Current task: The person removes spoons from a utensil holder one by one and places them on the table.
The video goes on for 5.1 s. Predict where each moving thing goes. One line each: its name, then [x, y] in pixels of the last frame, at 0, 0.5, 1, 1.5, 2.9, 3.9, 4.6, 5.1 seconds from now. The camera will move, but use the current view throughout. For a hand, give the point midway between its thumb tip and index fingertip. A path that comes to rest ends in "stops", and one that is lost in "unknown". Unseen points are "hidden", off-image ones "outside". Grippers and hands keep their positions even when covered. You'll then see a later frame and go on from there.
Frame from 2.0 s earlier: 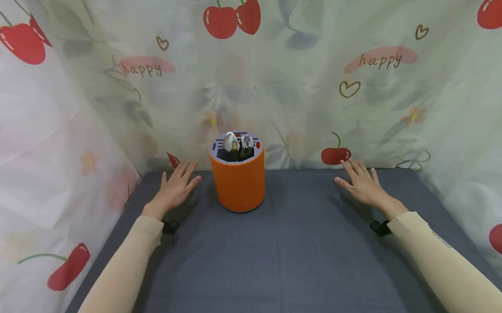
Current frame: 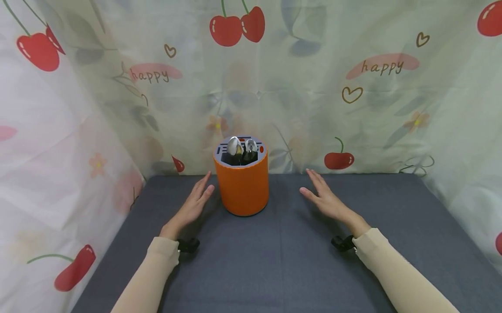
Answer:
orange cylindrical utensil holder: [243, 183] [243, 183] [243, 183] [243, 183] [243, 182] [253, 178] [285, 178] [308, 179]
left hand: [213, 178] [215, 178] [218, 181] [220, 181] [223, 181] [233, 176] [264, 176] [287, 178]
right hand: [303, 179] [292, 178] [283, 180] [273, 185] [261, 183] [271, 178] [303, 178] [327, 178]

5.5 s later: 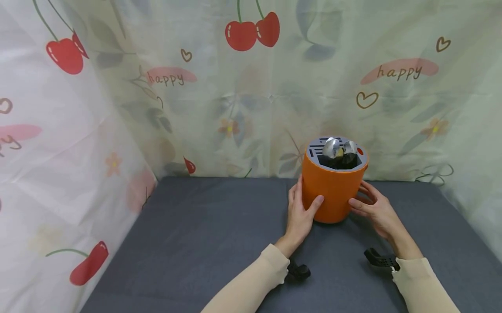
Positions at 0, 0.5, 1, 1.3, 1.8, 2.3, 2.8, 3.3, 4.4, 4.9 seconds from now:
right hand: [350, 187] [351, 190] [351, 191] [351, 192] [351, 193] [351, 193] [358, 181] [365, 171] [357, 171] [356, 172]

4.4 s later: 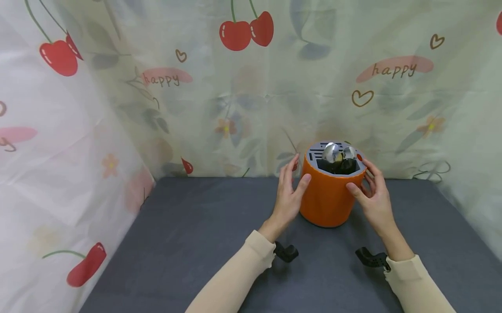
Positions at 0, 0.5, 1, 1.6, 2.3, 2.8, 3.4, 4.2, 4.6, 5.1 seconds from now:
silver spoon with white handle: [330, 155] [330, 155] [330, 155] [330, 155] [329, 154] [331, 154] [330, 155] [327, 145] [320, 139] [304, 138]
left hand: [303, 163] [306, 150] [308, 146] [316, 138] [332, 144] [332, 148] [331, 149] [328, 126] [318, 117] [297, 111]

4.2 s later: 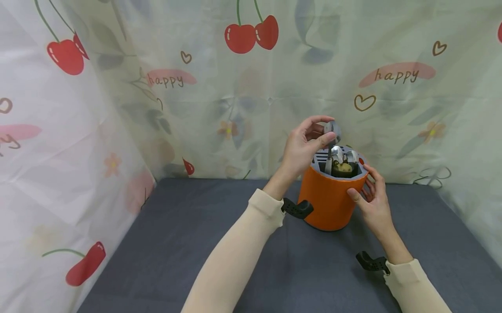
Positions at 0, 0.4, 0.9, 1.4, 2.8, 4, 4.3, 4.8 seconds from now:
silver spoon with white handle: [330, 148] [324, 142] [308, 140] [287, 150] [278, 217] [273, 234] stops
left hand: [331, 129] [322, 120] [301, 114] [286, 122] [278, 184] [276, 202] stops

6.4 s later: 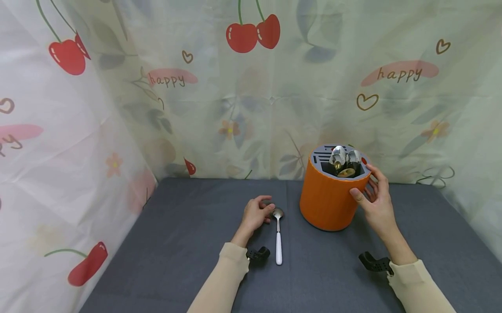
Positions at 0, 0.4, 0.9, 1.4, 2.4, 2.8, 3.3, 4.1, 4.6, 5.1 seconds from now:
gold spoon with dark green handle: [347, 173] [347, 173] [347, 173] [347, 173] [347, 173] [347, 173] [347, 173] [348, 172] [349, 172] [342, 160]
left hand: [273, 199] [272, 189] [283, 182] [294, 170] [317, 146] [323, 140] [339, 150] [352, 165] [350, 169] [342, 150]

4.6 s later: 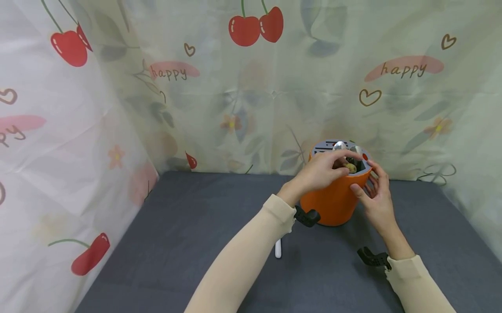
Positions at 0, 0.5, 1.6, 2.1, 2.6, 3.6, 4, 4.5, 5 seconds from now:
gold spoon with dark green handle: [351, 168] [344, 156] [309, 136] [287, 149] [272, 164] [260, 191] [260, 208] [257, 222] [257, 223]
left hand: [351, 165] [344, 146] [297, 109] [280, 117] [273, 134] [262, 159] [261, 173] [258, 185] [258, 190]

